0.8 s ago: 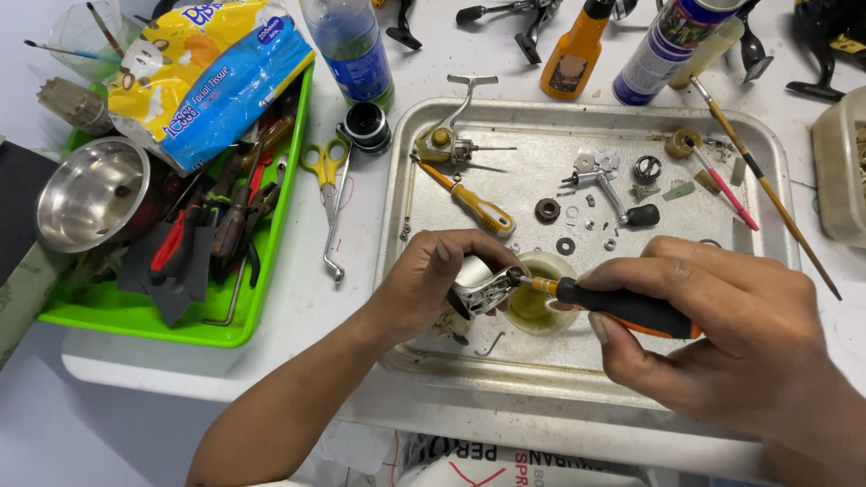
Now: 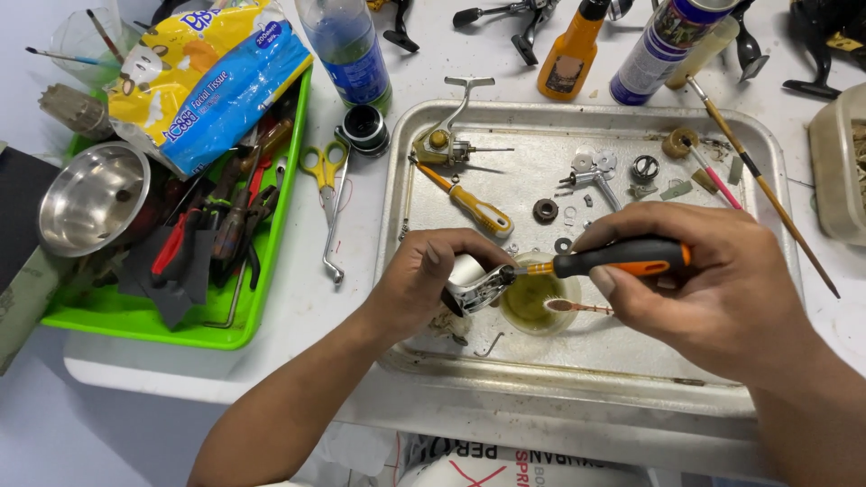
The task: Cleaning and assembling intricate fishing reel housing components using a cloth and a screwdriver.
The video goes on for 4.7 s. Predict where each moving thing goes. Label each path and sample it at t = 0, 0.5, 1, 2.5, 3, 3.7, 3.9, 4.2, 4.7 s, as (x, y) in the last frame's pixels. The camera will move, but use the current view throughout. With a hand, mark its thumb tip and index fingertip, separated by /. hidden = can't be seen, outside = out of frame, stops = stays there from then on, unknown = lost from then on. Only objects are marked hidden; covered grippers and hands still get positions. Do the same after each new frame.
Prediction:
black and orange screwdriver: (606, 260) (617, 274) (603, 245) (593, 304) (575, 275) (568, 259) (569, 259) (562, 253) (557, 250)
silver reel rotor housing with bail wire: (475, 285) (478, 289) (480, 282) (471, 300) (466, 303) (432, 309) (423, 311) (408, 314) (408, 314)
crumpled stained cloth: (445, 325) (445, 325) (445, 325) (445, 325) (445, 325) (461, 306) (462, 297) (459, 259) (489, 265)
left hand: (441, 248)/(509, 266) (443, 266)/(511, 269) (435, 280)/(501, 250) (454, 289)/(511, 290) (437, 271)/(495, 299) (445, 321)/(433, 310) (443, 306)/(423, 306) (453, 265)/(440, 262) (472, 273)/(472, 259)
right hand: (599, 273)/(587, 249) (599, 288)/(598, 258) (601, 252)/(579, 232) (582, 314)/(558, 298) (579, 290)/(550, 288) (563, 276)/(543, 258) (564, 276)/(545, 262) (564, 264)/(546, 238) (564, 263)/(542, 237)

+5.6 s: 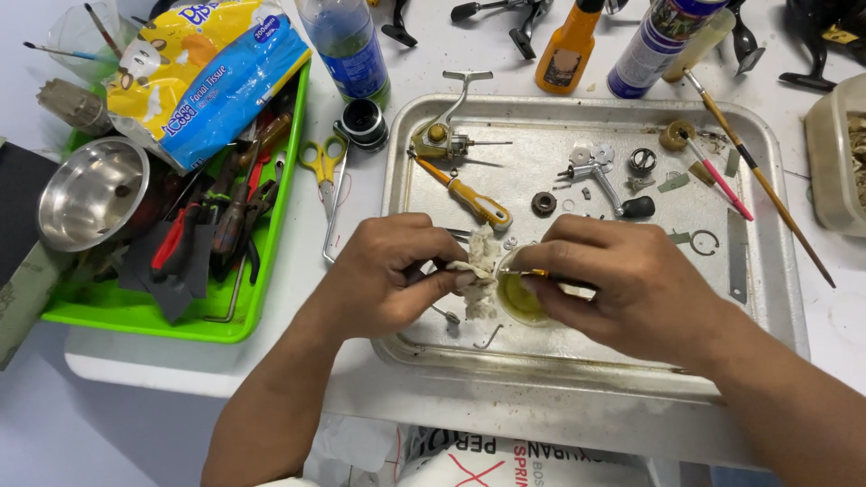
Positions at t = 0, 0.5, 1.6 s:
black and orange screwdriver: (563, 280) hidden (732, 248)
crumpled stained cloth: (478, 271) (490, 281) (438, 305)
left hand: (472, 280)/(466, 271) (475, 295)/(482, 286) (455, 285)/(412, 281)
right hand: (527, 278)/(513, 265) (506, 290)/(498, 282) (707, 251)/(715, 244)

